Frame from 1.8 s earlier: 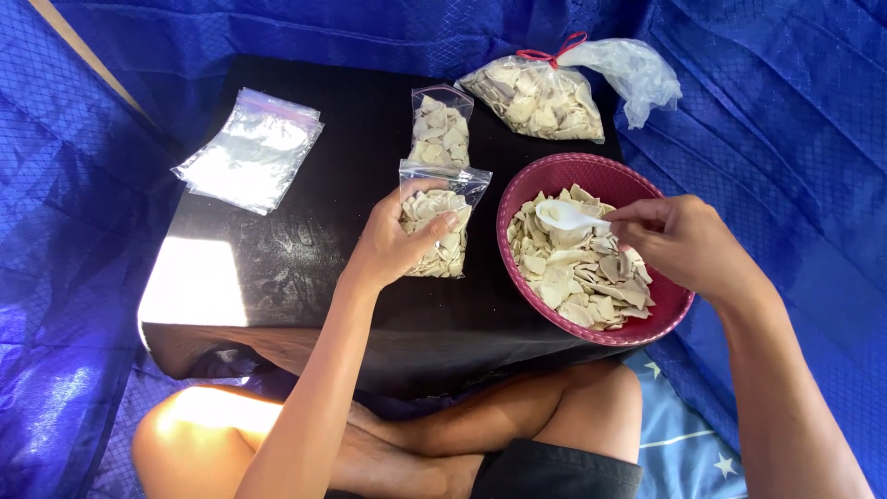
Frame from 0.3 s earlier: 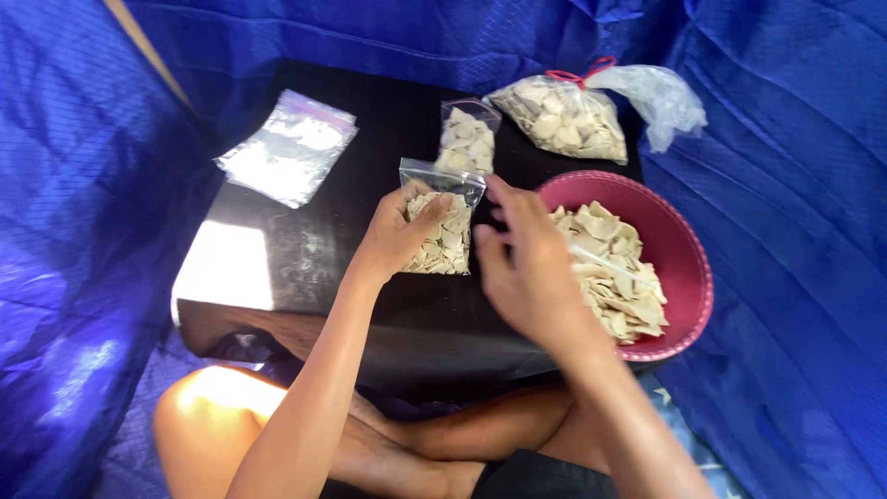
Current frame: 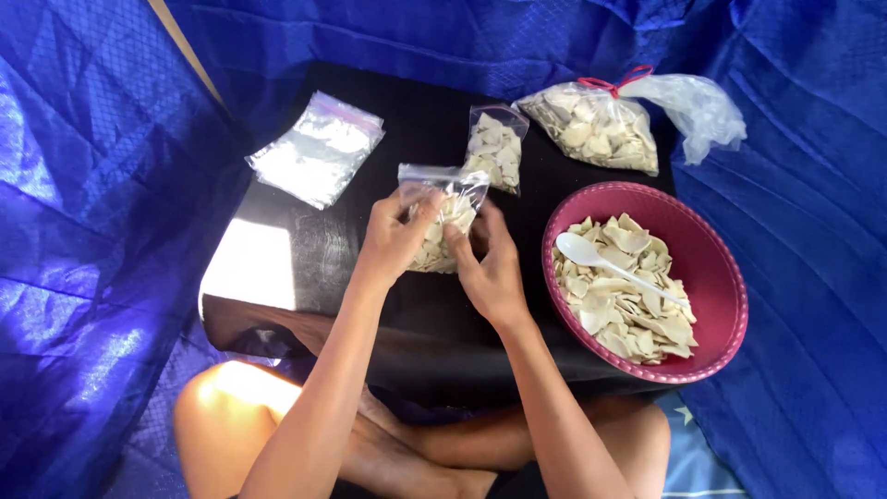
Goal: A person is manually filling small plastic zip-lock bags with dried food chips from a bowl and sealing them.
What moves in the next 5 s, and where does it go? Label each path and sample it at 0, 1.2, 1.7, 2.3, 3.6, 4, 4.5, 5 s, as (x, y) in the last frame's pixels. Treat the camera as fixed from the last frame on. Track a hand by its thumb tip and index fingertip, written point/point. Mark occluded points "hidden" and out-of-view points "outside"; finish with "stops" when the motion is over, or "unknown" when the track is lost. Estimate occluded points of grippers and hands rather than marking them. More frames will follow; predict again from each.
small zip-lock bag of chips: (439, 222) (434, 208) (490, 223) (455, 244) (422, 265) (424, 264) (421, 267) (421, 273)
left hand: (446, 199)/(448, 206) (450, 225)/(440, 204) (459, 273)/(463, 194) (458, 261)/(446, 253) (434, 249)/(429, 243) (435, 238)/(436, 226) (437, 234)/(441, 227) (438, 243)/(440, 227)
right hand: (448, 229)/(476, 196) (466, 224)/(479, 198) (460, 231)/(484, 191) (481, 218)/(518, 180) (470, 225)/(456, 236) (461, 230)/(456, 237) (451, 233)/(446, 230) (454, 240)/(447, 239)

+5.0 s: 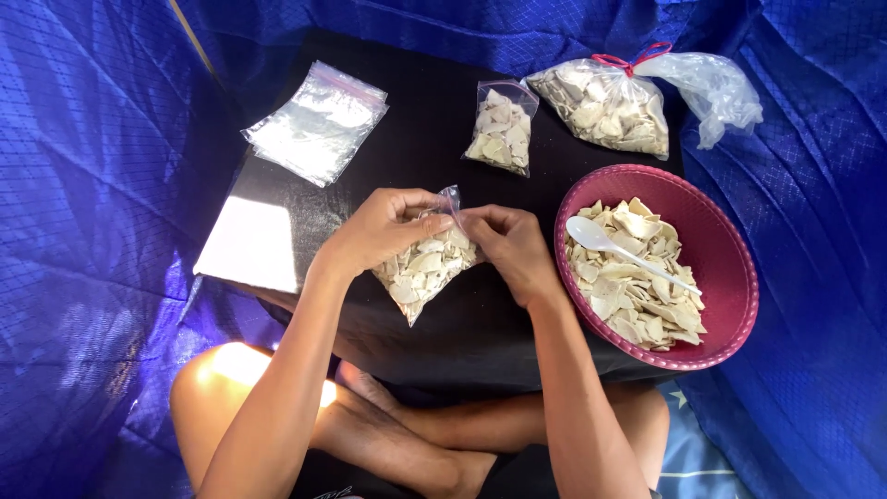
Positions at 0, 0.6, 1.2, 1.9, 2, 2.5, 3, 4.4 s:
small zip-lock bag of chips: (427, 258) (429, 261) (427, 234) (440, 200) (423, 178) (440, 182) (448, 189) (458, 192)
left hand: (446, 226)/(448, 210) (447, 235)/(450, 196) (435, 196)/(438, 178) (447, 227)/(438, 196) (446, 207)/(425, 171) (453, 145)/(433, 102) (442, 149)/(446, 130) (462, 216)/(451, 176)
right hand: (462, 224)/(455, 223) (461, 215)/(456, 219) (470, 196)/(460, 213) (492, 196)/(513, 165) (474, 204)/(502, 165) (444, 212)/(447, 209) (448, 211)/(454, 199) (480, 205)/(469, 215)

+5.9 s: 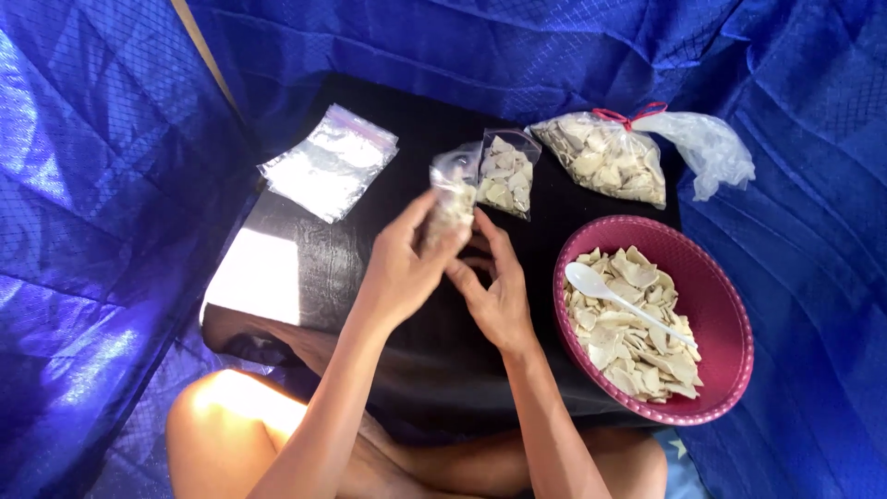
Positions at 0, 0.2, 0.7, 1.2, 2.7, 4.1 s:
small zip-lock bag of chips: (449, 208) (489, 228) (489, 242) (485, 255) (479, 268) (481, 252)
left hand: (461, 236)/(446, 192) (471, 256)/(466, 211) (480, 230)/(486, 228) (483, 246)/(482, 236) (471, 245)/(477, 240) (482, 253)/(477, 245)
right hand: (444, 263)/(473, 212) (455, 259)/(463, 228) (482, 242)/(479, 222) (519, 230)/(561, 194) (512, 240)/(503, 241) (522, 233)/(528, 215)

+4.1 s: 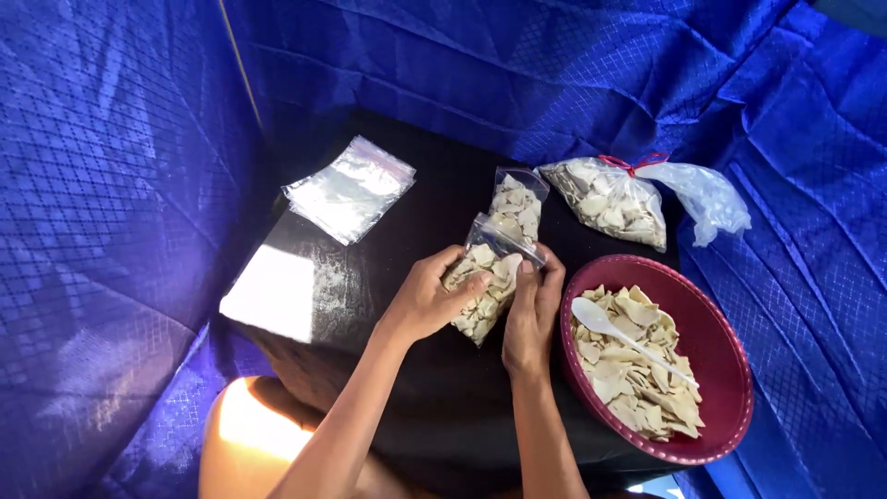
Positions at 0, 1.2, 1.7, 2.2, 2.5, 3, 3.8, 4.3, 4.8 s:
small zip-lock bag of chips: (488, 279) (473, 256) (476, 282) (481, 275) (487, 285) (494, 292) (531, 315) stops
white plastic spoon: (625, 338) (625, 338) (625, 338) (625, 338) (625, 338) (631, 334) (641, 328) (634, 326) (674, 313)
left hand: (490, 279)/(484, 272) (461, 254)/(464, 240) (480, 275)/(474, 269) (496, 289)/(486, 278) (494, 296)/(485, 278) (495, 301)/(487, 280) (539, 305)/(538, 289) stops
right hand: (528, 263)/(534, 247) (516, 265)/(515, 248) (507, 267)/(509, 264) (514, 240)/(518, 224) (526, 261)/(517, 267) (541, 270)/(528, 269) (666, 348)/(653, 341) (654, 343)/(648, 346) (699, 338)/(683, 325)

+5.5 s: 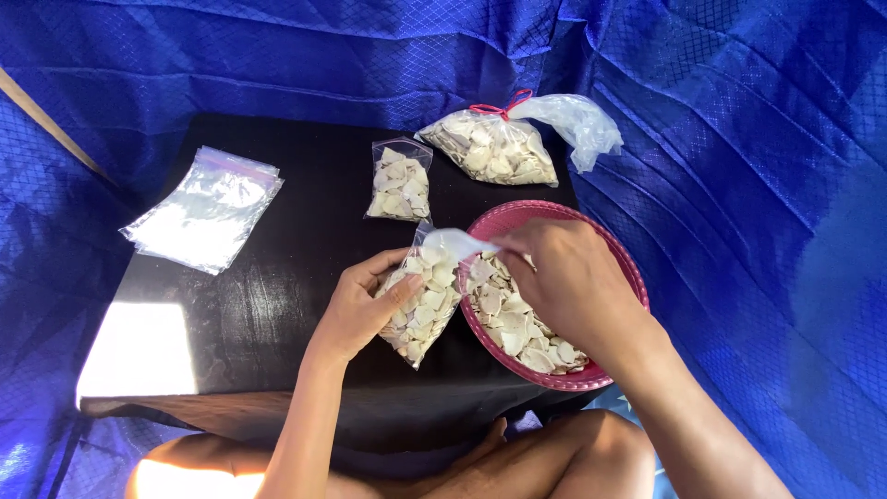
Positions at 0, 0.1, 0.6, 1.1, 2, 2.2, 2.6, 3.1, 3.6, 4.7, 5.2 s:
small zip-lock bag of chips: (421, 295) (421, 294) (424, 291) (425, 291) (422, 288) (421, 290) (414, 281) (400, 261) (324, 267) (334, 281) (296, 252)
white plastic spoon: (488, 247) (501, 236) (584, 239) (559, 269) (527, 265) (527, 254) (495, 236) (512, 282) stops
left hand: (420, 283)/(421, 256) (421, 283)/(421, 256) (417, 284)/(419, 256) (419, 285)/(419, 253) (418, 283)/(414, 247) (416, 284)/(413, 248) (407, 278)/(401, 242) (389, 267)/(380, 230) (316, 257)/(318, 245) (331, 297)/(332, 266) (293, 259)/(287, 232)
right hand: (505, 260)/(496, 254) (525, 257)/(513, 246) (605, 250)/(593, 249) (581, 279)/(569, 272) (551, 283)/(538, 272) (555, 267)/(537, 253) (519, 248)/(511, 228) (537, 267)/(541, 249) (313, 297)/(339, 244) (327, 294)/(328, 287) (333, 298)/(347, 238)

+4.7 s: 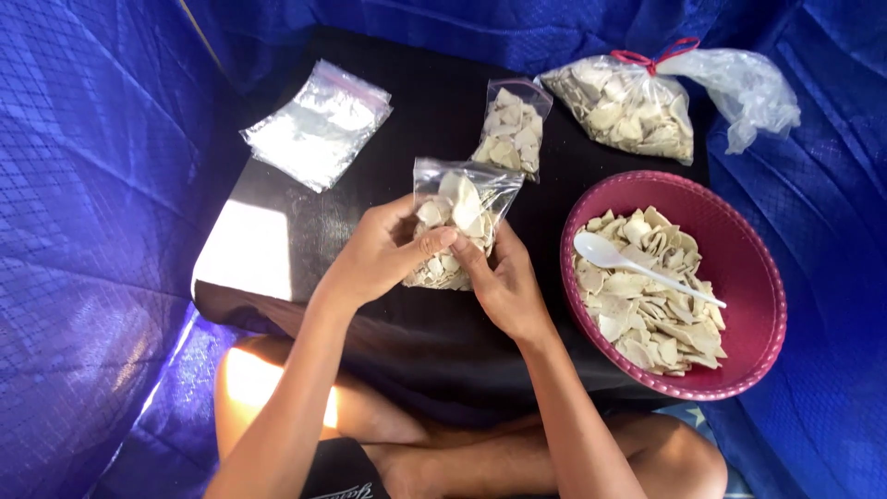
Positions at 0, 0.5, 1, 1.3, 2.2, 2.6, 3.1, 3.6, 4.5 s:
small zip-lock bag of chips: (456, 225) (426, 186) (480, 213) (469, 222) (430, 244) (441, 253) (451, 254) (450, 262) (439, 271)
left hand: (451, 240)/(452, 207) (423, 193)/(420, 163) (458, 218)/(431, 156) (469, 231)/(471, 220) (444, 240)/(432, 180) (453, 252)/(442, 196) (468, 270)/(450, 204) (465, 260)/(443, 207) (456, 261)/(441, 218)
right hand: (451, 236)/(449, 229) (455, 242)/(477, 181) (454, 252)/(460, 211) (454, 257)/(485, 184) (482, 233)/(480, 229) (479, 236)/(470, 223) (485, 223)/(468, 210) (492, 219)/(480, 201) (485, 221)/(482, 199)

